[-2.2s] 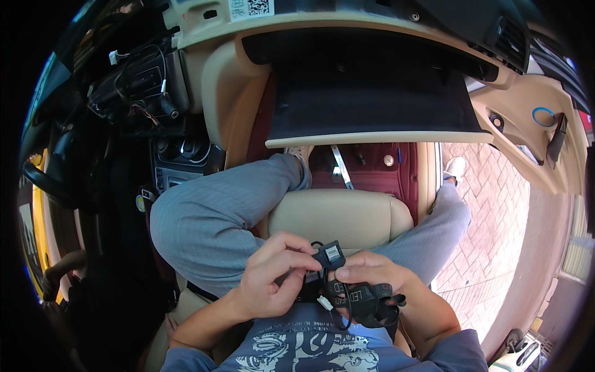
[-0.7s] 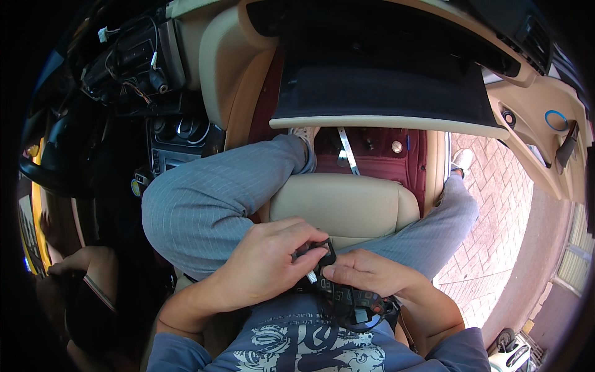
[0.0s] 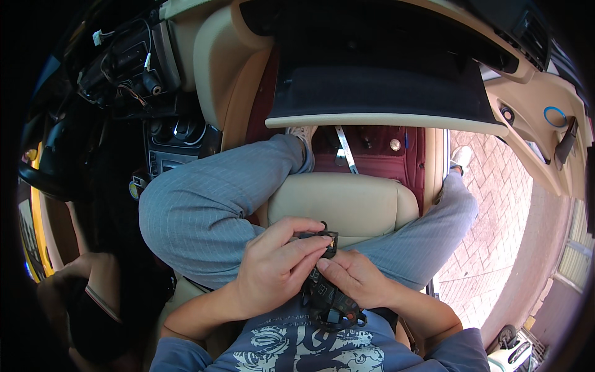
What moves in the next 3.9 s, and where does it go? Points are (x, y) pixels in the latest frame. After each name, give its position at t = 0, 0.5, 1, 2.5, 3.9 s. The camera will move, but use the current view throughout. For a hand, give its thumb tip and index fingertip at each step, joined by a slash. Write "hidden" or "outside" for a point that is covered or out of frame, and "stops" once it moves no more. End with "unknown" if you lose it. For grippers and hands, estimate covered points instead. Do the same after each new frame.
left hand: (317, 251)/(324, 239) (317, 245)/(324, 234) (315, 249)/(320, 242) (313, 264)/(322, 257) (315, 265)/(325, 258)
right hand: (320, 263)/(317, 272) (319, 258)/(316, 267) (321, 257)/(314, 263) (320, 269)/(313, 260) (324, 269)/(318, 280)

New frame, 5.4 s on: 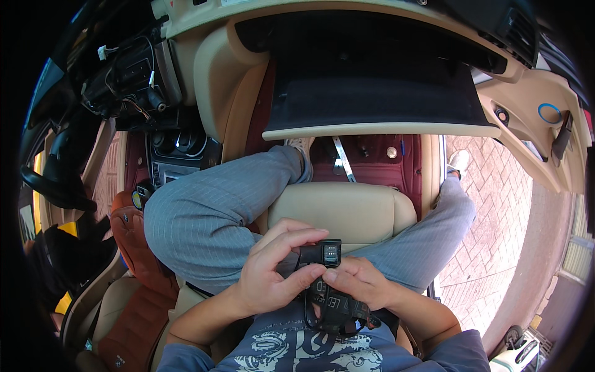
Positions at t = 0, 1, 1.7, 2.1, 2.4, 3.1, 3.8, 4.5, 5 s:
black and gold LED headlamp with strap: (339, 309) (347, 305) (440, 199) (478, 104) (459, 77) (454, 84) (428, 93) (423, 97) (426, 86)
small black module with cable and white plug: (327, 252) (325, 249) (317, 227) (345, 226) (362, 138) (368, 90) (355, 103) (353, 109) (359, 107)
left hand: (320, 269)/(321, 234) (318, 266)/(322, 233) (306, 238)/(312, 206) (331, 223)/(339, 208) (346, 130)/(352, 134) (358, 88)/(355, 100) (345, 107)/(329, 131) (343, 109)/(329, 129) (351, 109)/(328, 128)
right hand: (326, 273)/(311, 288) (328, 266)/(317, 291) (477, 167)/(446, 157) (478, 109)/(500, 97) (447, 83)/(480, 74) (445, 94)/(476, 78) (431, 107)/(451, 72) (434, 114)/(448, 79) (432, 98)/(449, 68)

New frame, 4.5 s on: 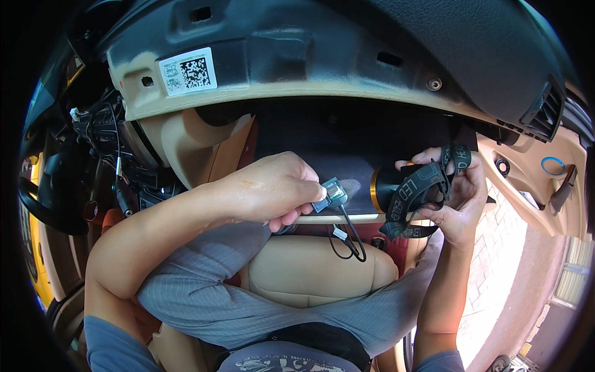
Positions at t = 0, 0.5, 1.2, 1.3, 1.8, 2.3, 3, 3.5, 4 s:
black and gold LED headlamp with strap: (412, 188) (418, 170) (531, 250) (538, 268) (510, 253) (507, 254) (494, 259) (482, 270) (455, 253)
small black module with cable and white plug: (332, 193) (338, 192) (424, 161) (413, 153) (397, 177) (428, 171) (463, 165) (456, 188) (456, 188)
left hand: (322, 192)/(303, 215) (330, 192)/(302, 214) (406, 167)/(409, 193) (401, 157)/(406, 177) (402, 179)/(416, 180) (445, 123)/(449, 122) (468, 171)/(472, 176) (427, 239)/(422, 251) (301, 197)/(299, 188)
right hand: (419, 211)/(445, 165) (422, 187)/(451, 147) (537, 274)/(543, 237) (540, 290)/(548, 254) (510, 282)/(530, 249) (507, 297)/(526, 260) (493, 290)/(521, 260) (481, 290)/(507, 268) (456, 262)/(480, 251)

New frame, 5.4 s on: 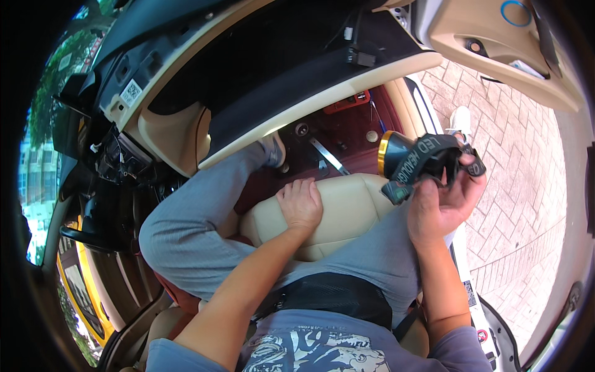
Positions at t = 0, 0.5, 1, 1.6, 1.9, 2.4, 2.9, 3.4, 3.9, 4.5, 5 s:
black and gold LED headlamp with strap: (420, 160) (402, 153) (406, 106) (326, 61) (323, 54) (323, 55) (344, 62) (397, 69) (438, 88) (441, 95) (425, 94)
small black plug-in module without cable: (247, 75) (247, 75) (247, 75) (254, 76) (267, 66) stops
tiny shiny square insert: hidden hidden hidden (274, 74) (257, 84) (256, 84) (257, 83) (271, 71) (327, 60) (359, 66) (355, 69)
left hand: (313, 185)/(311, 181) (318, 186)/(315, 181) (328, 207)/(335, 200) (259, 84)/(264, 67) (247, 74)/(253, 67) (250, 85)/(249, 76) (250, 85)/(249, 80) (265, 71)/(268, 69) (316, 57)/(322, 58) (361, 53)/(349, 61) (353, 58)/(343, 67)
right hand: (412, 179)/(463, 155) (392, 202)/(461, 145) (379, 173)/(510, 122) (316, 93)/(373, 40) (313, 77)/(370, 31) (316, 69)/(366, 29) (336, 78)/(394, 43) (384, 95)/(453, 69) (426, 106)/(500, 89) (421, 117)/(499, 101) (412, 126)/(475, 94)

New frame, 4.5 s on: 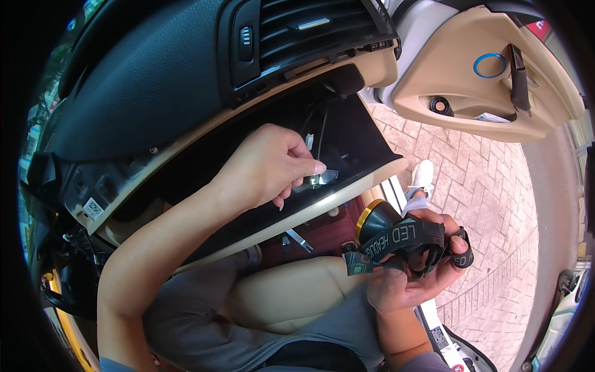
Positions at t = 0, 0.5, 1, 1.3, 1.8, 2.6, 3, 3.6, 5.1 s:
black and gold LED headlamp with strap: (400, 236) (384, 232) (352, 241) (350, 244) (337, 237) (285, 239) (239, 216) (219, 199) (213, 202)
small black module with cable and white plug: (322, 178) (322, 178) (298, 189) (292, 194) (287, 183) (287, 183) hidden hidden hidden
small black plug-in module without cable: (224, 168) (224, 168) (224, 168) (224, 168) (228, 172) (235, 178) (219, 180) (207, 196) (199, 204)
tiny shiny square insert: (318, 177) (314, 179) (298, 194) (292, 198) hidden hidden hidden hidden hidden
left hand: (320, 167)/(308, 174) (312, 170)/(302, 180) (288, 190)/(284, 194) (279, 199)/(277, 196) (256, 177)/(259, 175) (222, 174)/(229, 162) (208, 178)/(210, 182) (201, 187)/(200, 189) (195, 192)/(198, 189)
right hand: (377, 258)/(460, 238) (368, 265)/(436, 230) (344, 281)/(404, 228) (338, 289)/(406, 234) (329, 291)/(391, 228) (281, 277)/(330, 233) (239, 254)/(270, 206) (230, 217)/(214, 166) (220, 221)/(212, 173)

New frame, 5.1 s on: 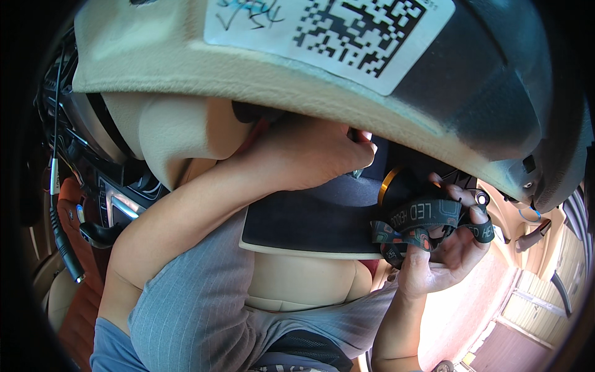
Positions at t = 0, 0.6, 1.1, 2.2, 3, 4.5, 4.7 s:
black and gold LED headlamp with strap: (418, 206) (419, 206) (423, 206) (426, 202) (428, 203) (443, 224) (467, 279)
small black plug-in module without cable: (357, 167) (366, 166) (374, 167) (375, 168) (371, 169) (369, 157) (382, 157)
left hand: (370, 152)/(359, 143) (369, 143)/(354, 142) (372, 141)/(354, 152) (361, 151)/(350, 153) (358, 155)/(347, 152) (356, 139)/(359, 150) (357, 140)/(357, 142)
right hand: (413, 232)/(475, 206) (415, 234)/(476, 208) (417, 240)/(476, 207) (422, 232)/(479, 207) (425, 230)/(481, 208) (438, 257)/(492, 231) (461, 323)/(502, 284)

